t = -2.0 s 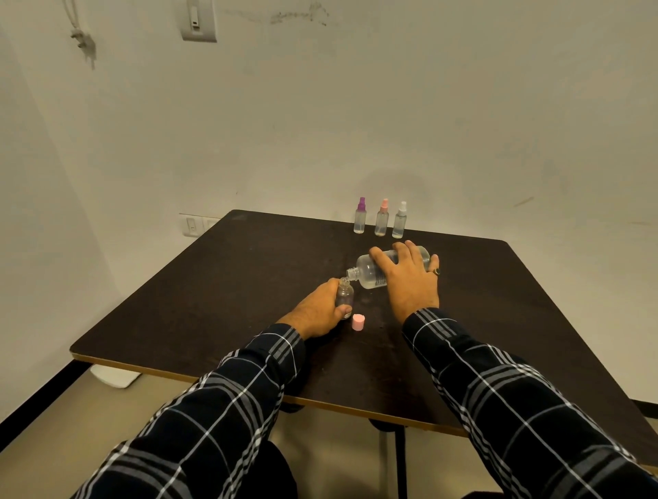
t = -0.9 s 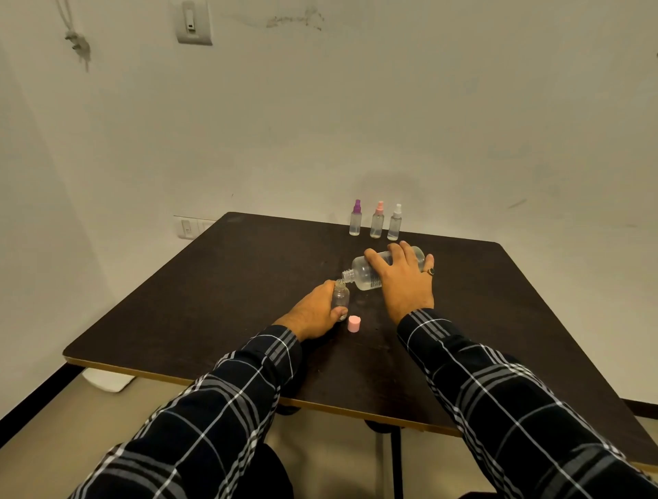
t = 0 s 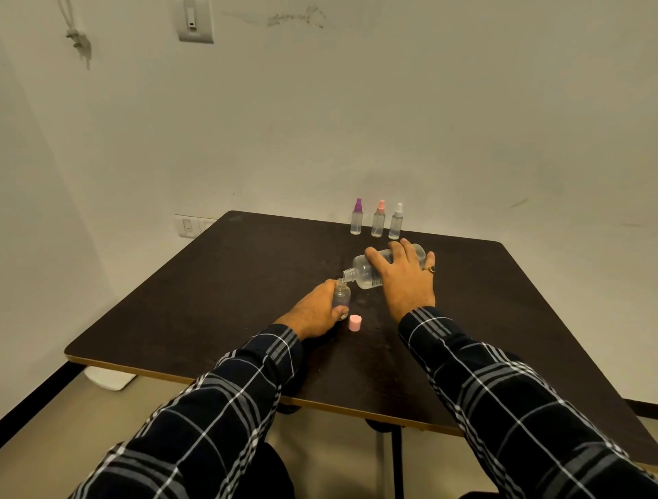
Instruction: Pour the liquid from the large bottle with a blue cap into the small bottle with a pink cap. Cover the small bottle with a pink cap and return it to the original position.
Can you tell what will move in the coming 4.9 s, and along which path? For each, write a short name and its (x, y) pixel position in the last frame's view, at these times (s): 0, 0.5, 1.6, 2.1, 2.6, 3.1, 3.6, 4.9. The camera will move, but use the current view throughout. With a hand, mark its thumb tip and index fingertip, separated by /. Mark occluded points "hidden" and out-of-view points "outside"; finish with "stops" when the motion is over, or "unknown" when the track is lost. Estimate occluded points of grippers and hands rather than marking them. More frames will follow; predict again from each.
large clear plastic bottle: (385, 266) (384, 266) (384, 272) (378, 276) (385, 282) (386, 271) stops
pink bottle cap: (355, 323) (355, 323) (355, 323) (355, 323) (355, 323) (355, 321) (354, 276) (341, 280)
right hand: (386, 287)/(370, 246) (386, 284)/(371, 245) (384, 288)/(374, 250) (372, 296)/(383, 258) (367, 294)/(399, 267) (351, 317)/(357, 313) (357, 278)/(358, 264) (338, 284)/(343, 269)

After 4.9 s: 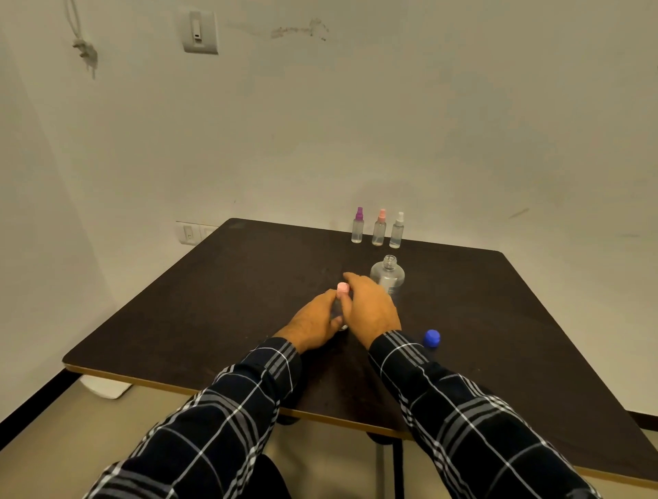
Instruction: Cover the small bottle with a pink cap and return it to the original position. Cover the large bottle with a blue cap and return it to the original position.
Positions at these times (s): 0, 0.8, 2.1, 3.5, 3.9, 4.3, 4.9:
large clear plastic bottle: (389, 280) (389, 280) (395, 258) (397, 233) (396, 243) (402, 281) (399, 299)
small clear bottle: (338, 310) (339, 311) (437, 259) (416, 238) stops
pink bottle cap: (342, 289) (343, 289) (442, 244) (420, 223) stops
blue bottle cap: (432, 339) (432, 339) (432, 339) (432, 339) (432, 339) (433, 340) (410, 264)
left hand: (347, 318)/(343, 300) (348, 318)/(345, 297) (390, 283)/(373, 262) (383, 266)/(369, 244) (387, 273)/(369, 253) (394, 303)/(372, 283) (392, 316)/(372, 291)
right hand: (339, 293)/(344, 278) (343, 291)/(346, 289) (431, 258)/(442, 249) (411, 244)/(425, 235) (416, 274)/(418, 275) (421, 336)/(432, 315) (410, 272)/(408, 254)

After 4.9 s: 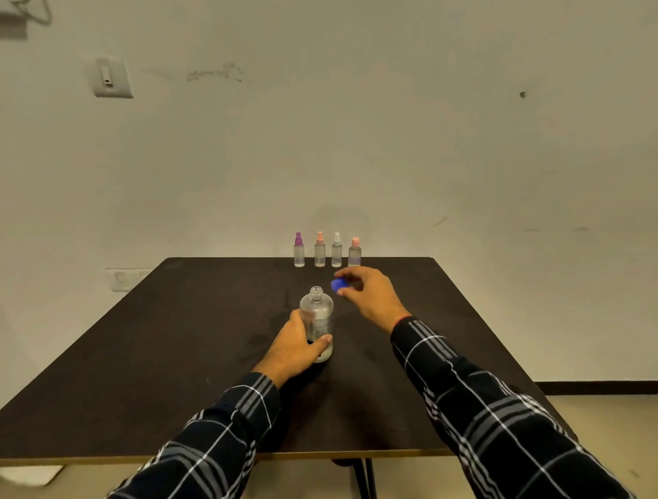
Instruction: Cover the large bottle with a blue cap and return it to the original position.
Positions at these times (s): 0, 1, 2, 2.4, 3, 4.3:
large clear plastic bottle: (318, 324) (318, 326) (318, 325) (318, 325) (334, 317) (395, 244)
blue bottle cap: (338, 285) (316, 285) (316, 287) (317, 287) (336, 282) (399, 230)
left hand: (329, 337)/(310, 315) (329, 338)/(313, 312) (329, 337)/(313, 314) (328, 338)/(312, 312) (300, 322)/(313, 310) (305, 241)/(299, 241)
right hand: (339, 292)/(335, 276) (307, 291)/(320, 282) (309, 293)/(310, 284) (307, 291)/(316, 282) (325, 322)/(335, 291) (387, 252)/(407, 238)

